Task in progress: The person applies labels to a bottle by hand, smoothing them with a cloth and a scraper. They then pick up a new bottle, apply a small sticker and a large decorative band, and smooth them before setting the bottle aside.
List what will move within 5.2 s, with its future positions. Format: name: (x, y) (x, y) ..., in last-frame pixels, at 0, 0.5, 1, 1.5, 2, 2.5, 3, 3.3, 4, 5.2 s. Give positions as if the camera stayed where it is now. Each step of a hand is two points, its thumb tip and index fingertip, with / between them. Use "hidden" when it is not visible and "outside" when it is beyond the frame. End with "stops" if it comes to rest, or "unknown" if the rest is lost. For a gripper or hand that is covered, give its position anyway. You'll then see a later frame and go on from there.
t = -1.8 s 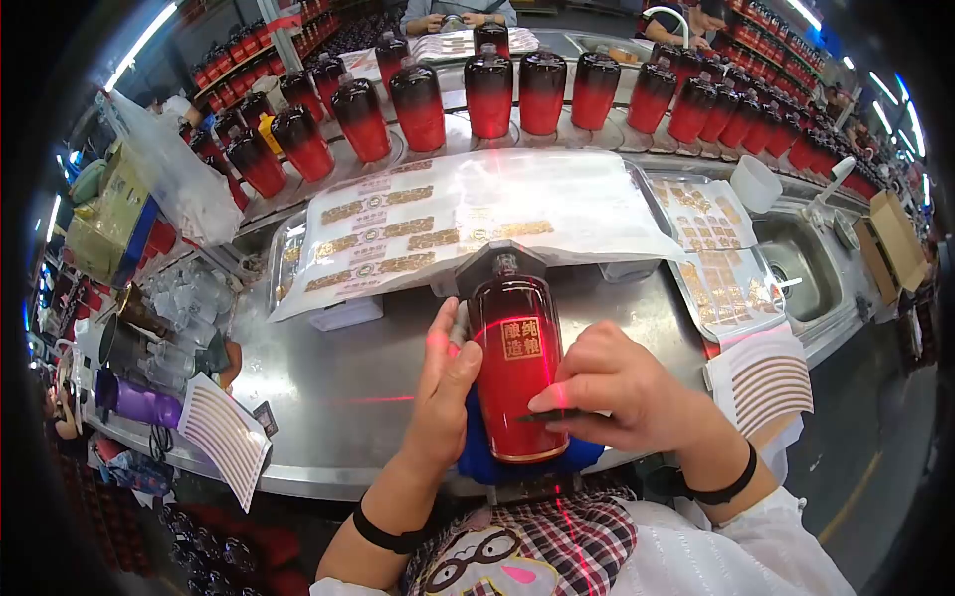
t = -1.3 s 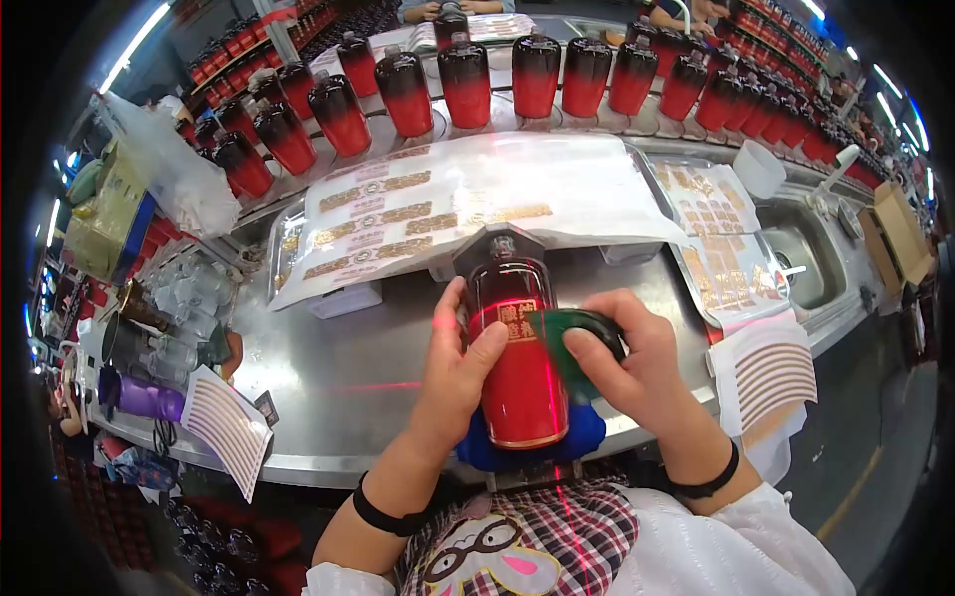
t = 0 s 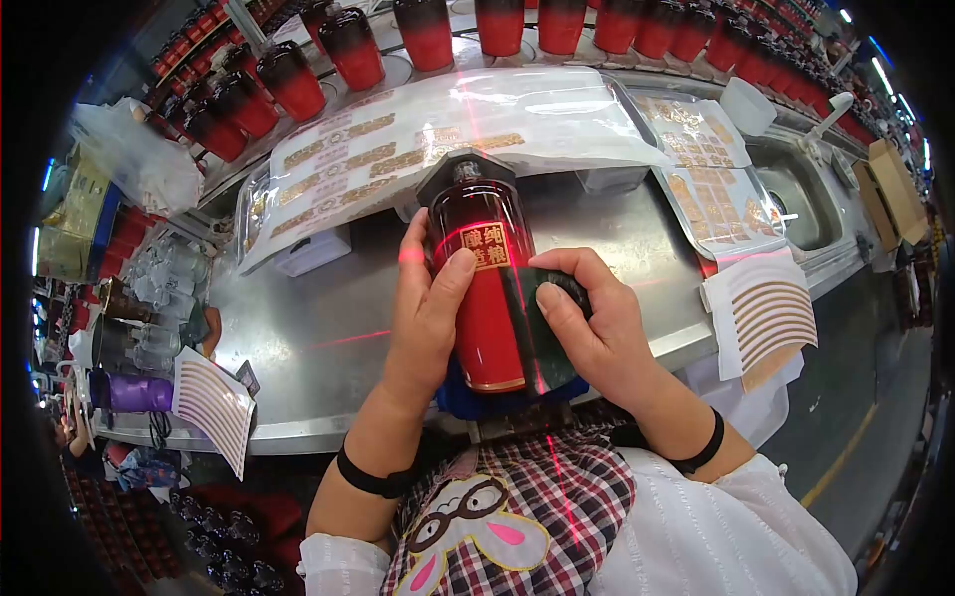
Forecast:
red and black bottle: (485, 283) (490, 277) (492, 274) (495, 276) (491, 278) (511, 273) stops
green scraper: (543, 323) (577, 259) (560, 247) hidden hidden hidden hidden hidden hidden (576, 304)
small square gold sticker: (483, 246) (483, 246) (483, 246) (490, 251) (561, 208) (574, 221) (513, 249) (512, 250) hidden (511, 244)
left hand: (462, 251)/(440, 214) (483, 251)/(430, 205) (469, 245)/(438, 189) (476, 242)/(475, 232) (472, 269)/(433, 221) (494, 266)/(452, 216) (492, 246)/(449, 209) (492, 243)/(449, 206) (492, 239)/(452, 203) (494, 246)/(450, 205)
right hand: (544, 294)/(540, 266) (564, 226)/(562, 201) (537, 224)/(530, 199) (552, 236)/(535, 192) (590, 212)/(596, 209) (599, 230)/(602, 225) (531, 241)/(548, 231) (534, 228)/(548, 218) unknown

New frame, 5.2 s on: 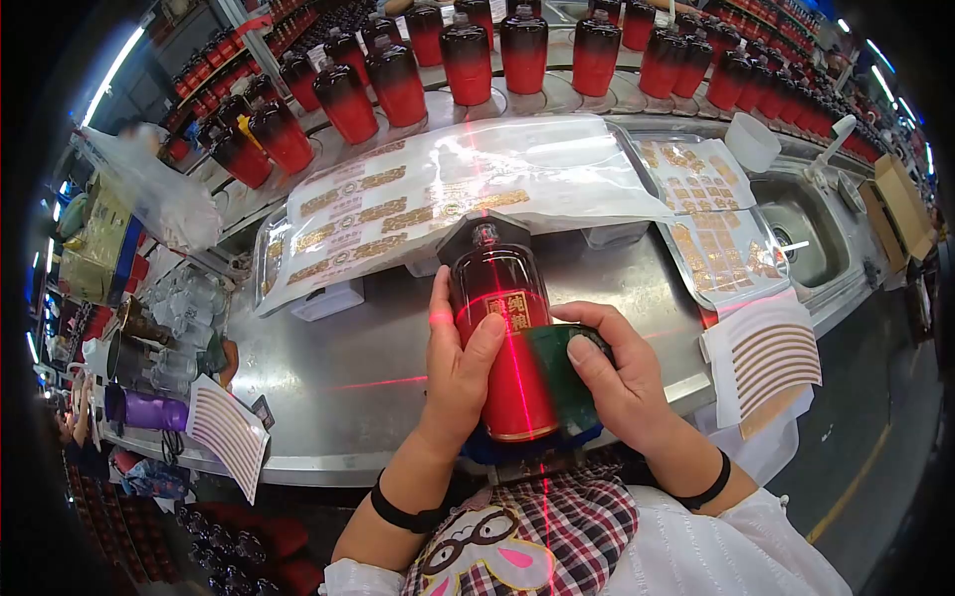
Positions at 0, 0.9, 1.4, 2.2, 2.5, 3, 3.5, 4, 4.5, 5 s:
red and black bottle: (506, 337) (506, 341) (509, 338) (510, 336) (510, 339) (505, 335) (470, 331) (287, 592) outside outside
green scraper: (567, 371) (558, 382) (535, 233) (590, 297) (510, 238) (592, 319) hidden hidden hidden hidden
left hand: (493, 316)/(455, 269) (489, 312)/(459, 263) (494, 318)/(454, 271) (512, 407)/(498, 309) (457, 296)/(438, 232) (468, 226)/(506, 242) (446, 296)/(444, 283) outside/(261, 593) outside outside
right hand: (575, 342)/(559, 310) (569, 353)/(558, 325) (531, 241)/(533, 216) (574, 287)/(579, 269) (507, 246)/(521, 224) (611, 340)/(597, 303) (528, 17)/(550, 17) (489, 295)/(496, 269) (479, 270)/(493, 253) (479, 250)/(489, 236)

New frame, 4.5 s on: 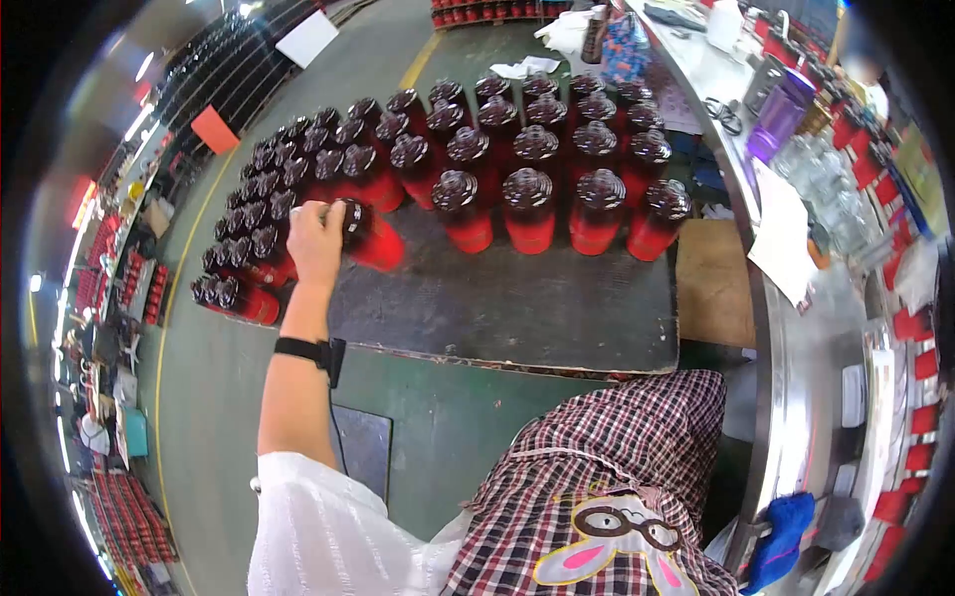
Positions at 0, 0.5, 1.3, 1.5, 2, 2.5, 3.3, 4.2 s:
red and black bottle: (366, 235) (274, 308) (277, 292) hidden hidden hidden hidden hidden
red and black bottle: hidden hidden hidden hidden (824, 535) (812, 531) (811, 538) (805, 522)
left hand: (341, 205)/(326, 211) (247, 286)/(240, 300) (274, 235)/(255, 234) (558, 188)/(562, 158) (861, 535)/(855, 525) (855, 532)/(845, 526) (778, 567)/(842, 519) (766, 562)/(837, 522)

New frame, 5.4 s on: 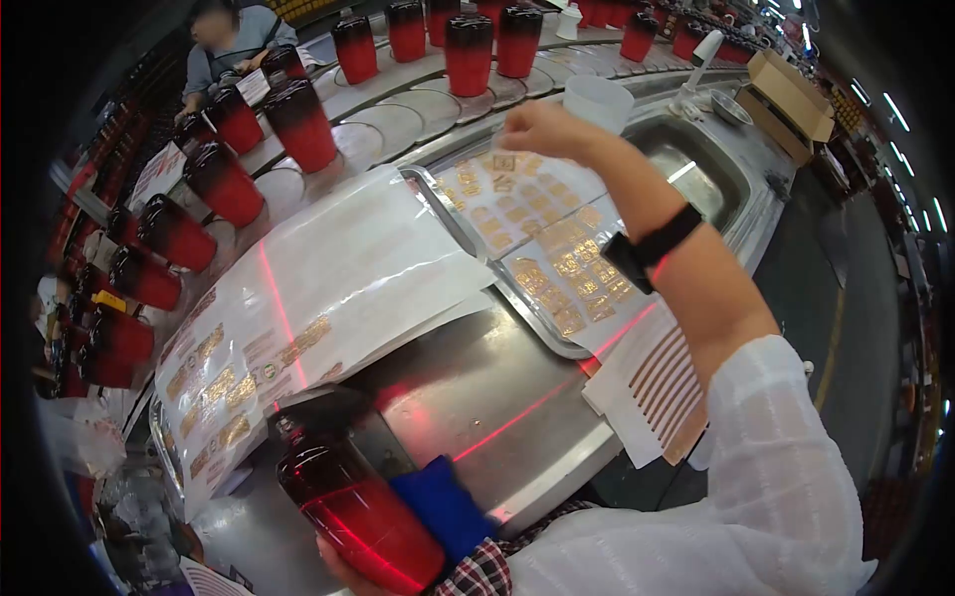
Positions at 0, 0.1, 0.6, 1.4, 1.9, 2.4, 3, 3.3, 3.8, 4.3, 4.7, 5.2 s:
long gold character decal: (503, 170) (474, 181) (408, 265) (332, 521) (337, 513) (337, 513) (338, 507) (336, 505) stops
left hand: (405, 563)/(312, 533) (407, 562)/(314, 534) (429, 561)/(314, 520) (315, 548)/(279, 484) (342, 533)/(288, 472) (323, 537)/(283, 472) (341, 530)/(288, 472) (313, 532)/(287, 469) (291, 477)/(285, 437) (287, 476)/(287, 433) (318, 514)/(279, 449) (342, 522)/(278, 458)
right hand: (500, 147)/(511, 144) (484, 170)/(490, 165) (413, 252)/(430, 234) (316, 518)/(313, 499) (312, 503)/(309, 485) (309, 500)/(307, 478) (312, 488)/(301, 467) (336, 495)/(295, 479) (349, 509)/(302, 486) (349, 514)/(303, 489) (347, 511)/(304, 490) (298, 489)/(269, 460)

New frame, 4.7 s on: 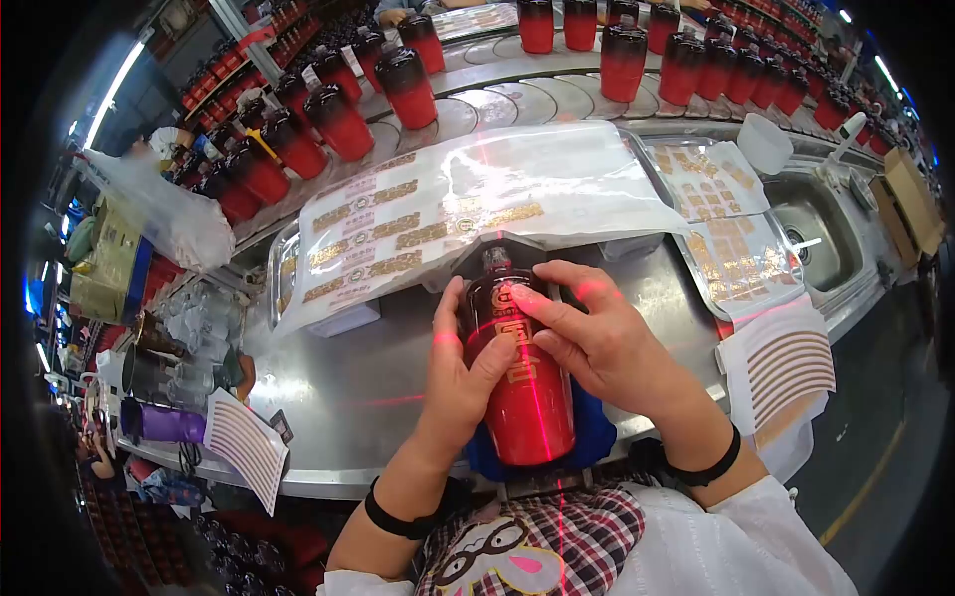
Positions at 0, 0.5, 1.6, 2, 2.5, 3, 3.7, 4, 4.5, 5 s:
green scraper: hidden (529, 283) hidden hidden hidden hidden (489, 295) (589, 375) (590, 315) (585, 320)
left hand: (505, 333)/(464, 280) (521, 353)/(459, 288) (493, 300)/(484, 268) (492, 304)/(483, 272) (502, 299)/(486, 270) (498, 292)/(483, 270) (529, 461)/(517, 388) (453, 362)/(443, 322) (498, 351)/(462, 295) (475, 310)/(469, 272)
right hand: (538, 340)/(519, 295) (529, 282)/(517, 245) (558, 341)/(522, 296) (559, 343)/(519, 303) (563, 334)/(527, 292) (571, 329)/(535, 279) (524, 319)/(527, 295) (585, 363)/(579, 343) (578, 285)/(573, 271) (568, 292)/(559, 277)

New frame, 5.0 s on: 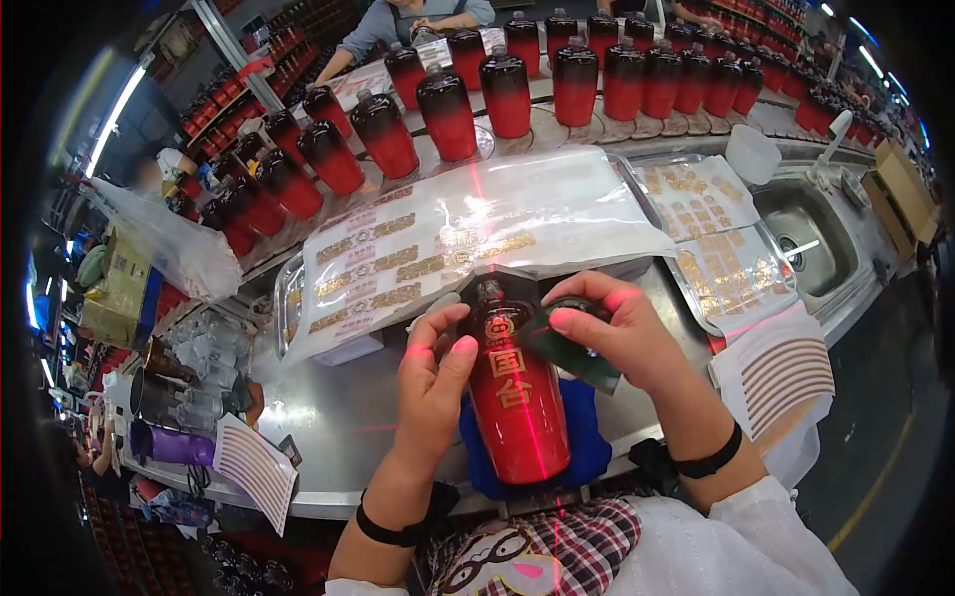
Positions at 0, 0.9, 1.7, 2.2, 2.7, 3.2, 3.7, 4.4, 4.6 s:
red and black bottle: (515, 387) (514, 387) (509, 394) (523, 385) (515, 365) (504, 390) (505, 393) (509, 390) hidden
green scraper: (573, 346) (575, 365) hidden hidden hidden hidden hidden hidden hidden
long gold character decal: (507, 365) (507, 365) (508, 370) (679, 198) (664, 198) (517, 383) (509, 373) stops
left hand: (469, 341)/(463, 305) (470, 347)/(466, 311) (486, 354)/(486, 344) (500, 364)/(463, 314) (493, 361)/(470, 311) (456, 370)/(459, 324) (493, 389)/(457, 331) (507, 389)/(458, 331) unknown
right hand: (555, 320)/(547, 306) (561, 339)/(556, 328) (553, 339)/(532, 289) (681, 168)/(691, 165) (660, 171)/(666, 167) (521, 347)/(527, 338) (508, 338)/(519, 324) (508, 328)/(521, 316) (507, 327)/(521, 315)

